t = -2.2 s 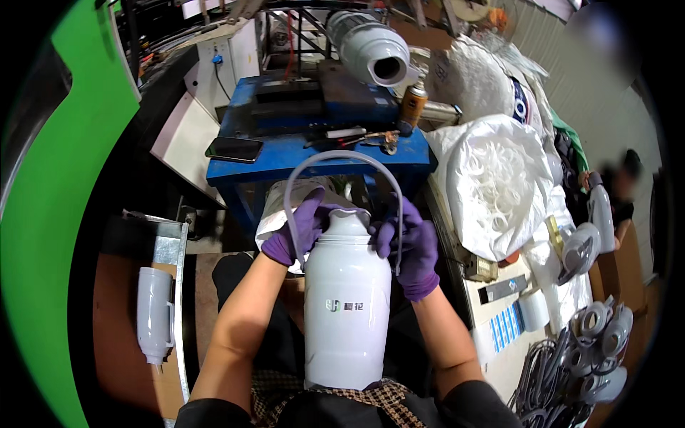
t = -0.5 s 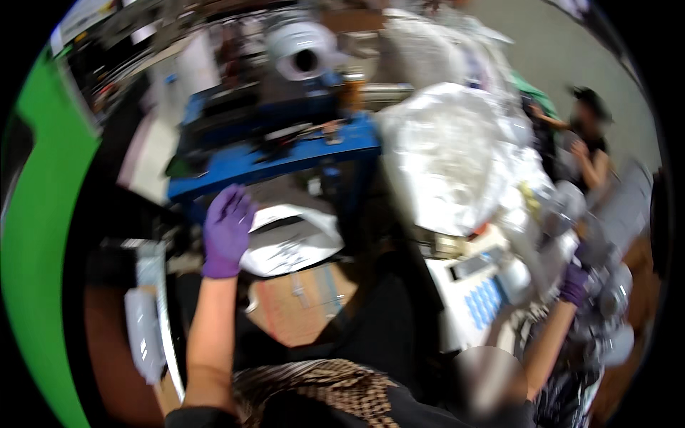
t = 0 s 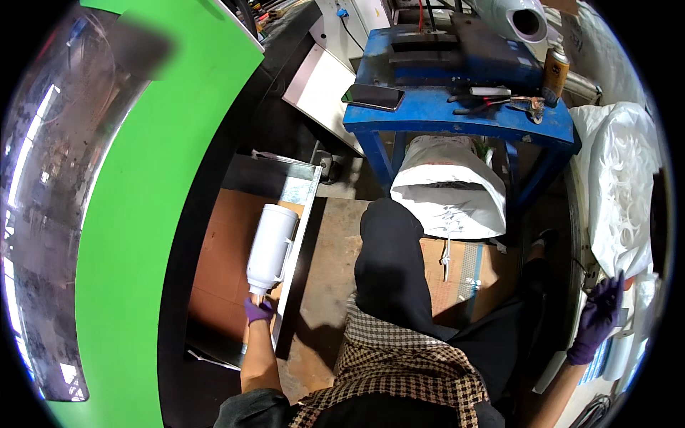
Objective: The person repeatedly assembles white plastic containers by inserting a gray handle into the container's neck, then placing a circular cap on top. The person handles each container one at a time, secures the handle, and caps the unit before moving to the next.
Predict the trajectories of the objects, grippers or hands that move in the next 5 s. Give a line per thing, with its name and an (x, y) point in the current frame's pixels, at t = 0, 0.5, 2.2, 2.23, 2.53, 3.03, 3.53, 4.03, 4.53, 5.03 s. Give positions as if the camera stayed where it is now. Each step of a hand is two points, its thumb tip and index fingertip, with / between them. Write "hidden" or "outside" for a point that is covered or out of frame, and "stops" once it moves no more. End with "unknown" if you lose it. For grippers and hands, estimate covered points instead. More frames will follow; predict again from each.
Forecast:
white plastic container: (271, 246) (256, 243) (449, 206) (449, 208) (469, 208) (466, 211) (469, 211) (475, 216) (479, 213) (489, 243)
white plastic ring cap: hidden hidden hidden hidden hidden hidden hidden hidden (629, 205) (568, 273)
thin plastic trimming scrap: hidden hidden hidden hidden (487, 233) (494, 267) (511, 262) hidden hidden hidden
left hand: (247, 289)/(253, 289) (232, 281)/(231, 281) (488, 273)/(503, 253) (489, 275)/(502, 256) (489, 237)/(491, 206) (495, 267)/(503, 246) (497, 266)/(507, 247) (504, 257)/(511, 230) (501, 242)/(500, 205) (499, 273)/(507, 234)
right hand: (616, 297)/(621, 273) (581, 269)/(577, 250) (468, 298)/(468, 280) (470, 298)/(469, 283) (490, 277)/(491, 247) (483, 314)/(493, 274) (483, 298)/(489, 271) (489, 289)/(498, 243) (623, 214)/(632, 214) (565, 282)/(568, 273)

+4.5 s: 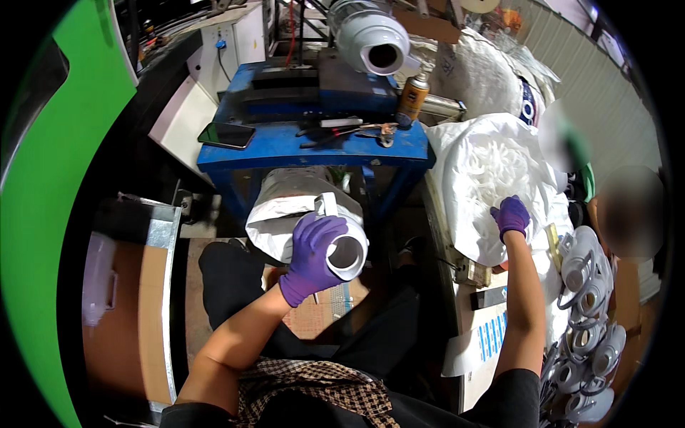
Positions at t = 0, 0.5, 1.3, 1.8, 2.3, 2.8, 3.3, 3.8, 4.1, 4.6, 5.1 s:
white plastic container: (334, 238) (349, 264) (355, 259) (406, 276) (441, 289) (504, 294) (272, 203) (358, 71) (381, 21) (347, 35) (347, 35)
white plastic container: (369, 36) (369, 36) (369, 36) (369, 36) (369, 36) (369, 36) (384, 35) (427, 273) (371, 309) (430, 343) (335, 296)
white plastic ring cap: (501, 201) (433, 275) (356, 301) hidden hidden hidden hidden hidden hidden hidden hidden
small blue sticker: hidden hidden hidden (484, 332) (518, 296) (497, 236) hidden hidden hidden hidden hidden
left hand: (357, 261)/(349, 229) (362, 289)/(361, 253) (363, 308)/(373, 279) (350, 343)/(366, 319) (352, 335)/(367, 350) (372, 353)/(401, 345) (229, 307)/(221, 272) (322, 152)/(315, 87) (386, 77)/(407, 54) (407, 354)/(447, 316) (345, 196)/(354, 197)
right hand: (494, 210)/(505, 208) (431, 284)/(432, 275) (357, 314)/(350, 303) (475, 336)/(486, 331) (508, 307)/(506, 308) (504, 234)/(508, 228) (389, 86)/(396, 71) (416, 337)/(440, 329) (374, 345)/(391, 332) (464, 327)/(476, 280) (459, 245)/(473, 227)

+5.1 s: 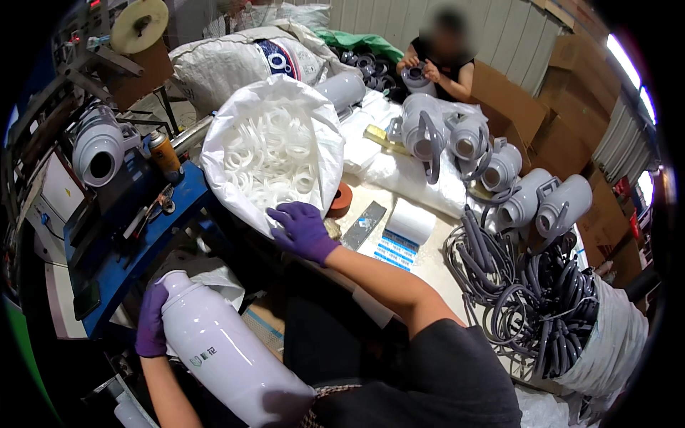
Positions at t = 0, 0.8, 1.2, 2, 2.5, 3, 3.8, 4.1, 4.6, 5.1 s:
white plastic container: (230, 353) (234, 358) (234, 358) (232, 357) (229, 355) (221, 363) (206, 368) (208, 365) stops
gray curved handle: hidden hidden hidden (502, 108) (162, 252) (180, 246) (133, 258) (134, 261) (136, 261) (135, 251)
left hand: (160, 287)/(170, 279) (175, 289)/(185, 281) (175, 288)/(184, 277) (164, 293)/(184, 281) (161, 297)/(172, 301) (182, 306)/(180, 309) (140, 298)/(159, 289) (150, 306)/(164, 298) (163, 305)/(172, 295) (158, 301)/(175, 296)
right hand: (278, 232)/(277, 208) (469, 245)/(470, 243) (469, 264)/(472, 251) (506, 180)/(498, 169) (209, 253)/(197, 254) (216, 245)/(193, 250) (177, 267)/(169, 272) (176, 287)/(172, 294) (179, 295)/(175, 300) (175, 283)/(175, 283)

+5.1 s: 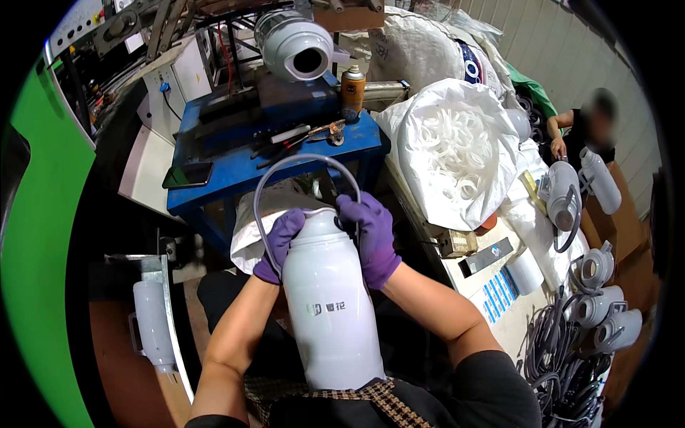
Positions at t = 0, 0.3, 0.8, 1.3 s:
white plastic container: (332, 305) (340, 301) (565, 178) (613, 268)
gray curved handle: (306, 157) (330, 152) (550, 186) hidden
left hand: (295, 216)/(316, 221) (297, 203)/(325, 206) (287, 217)/(298, 216) (308, 297)/(304, 303)
right hand: (341, 210)/(339, 210) (358, 206)/(339, 189) (567, 234)/(559, 222) (604, 280)/(598, 267)

